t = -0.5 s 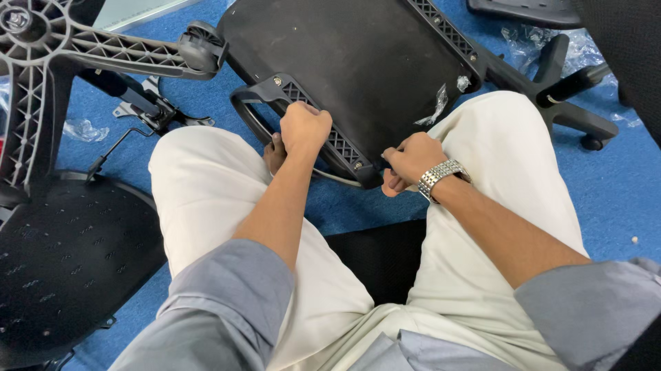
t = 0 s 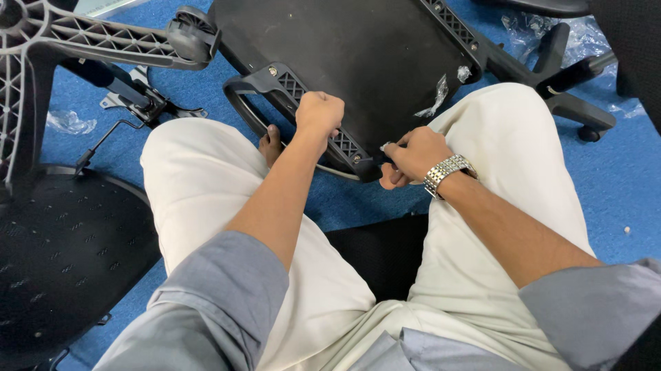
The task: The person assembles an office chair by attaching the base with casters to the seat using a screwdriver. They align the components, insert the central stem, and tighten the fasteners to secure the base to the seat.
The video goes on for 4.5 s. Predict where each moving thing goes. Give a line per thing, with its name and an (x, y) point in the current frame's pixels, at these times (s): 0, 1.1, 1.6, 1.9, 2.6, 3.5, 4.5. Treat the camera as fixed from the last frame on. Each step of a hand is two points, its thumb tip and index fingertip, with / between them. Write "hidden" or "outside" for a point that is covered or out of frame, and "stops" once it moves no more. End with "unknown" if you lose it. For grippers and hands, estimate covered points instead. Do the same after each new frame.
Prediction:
black-handled screwdriver: (383, 156) (377, 149) (374, 155) (370, 158) (372, 162) (379, 148) (383, 144)
left hand: (333, 105)/(340, 110) (379, 138)/(383, 140) (375, 137)/(381, 141) (375, 138)/(385, 148) (378, 147)/(384, 152) (377, 144)/(381, 151) (372, 138)/(375, 154)
right hand: (387, 147)/(398, 155) (372, 162)/(387, 170) (377, 164)/(394, 169) (366, 154)/(381, 169) (375, 165)/(385, 171) (375, 145)/(399, 135) (374, 154)/(388, 131)

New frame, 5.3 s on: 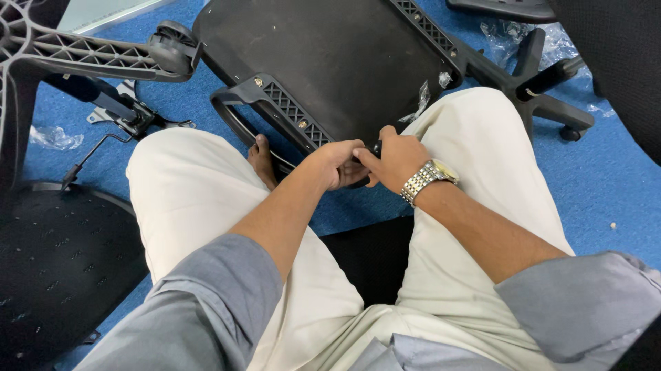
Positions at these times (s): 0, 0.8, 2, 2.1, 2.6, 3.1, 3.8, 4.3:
right hand: (362, 158)/(388, 145) (363, 151)/(383, 147) (365, 146)/(387, 143) (366, 151)/(389, 144) (368, 158)/(389, 140) (366, 158)/(380, 140) (366, 147)/(390, 145) (366, 144)/(393, 139)

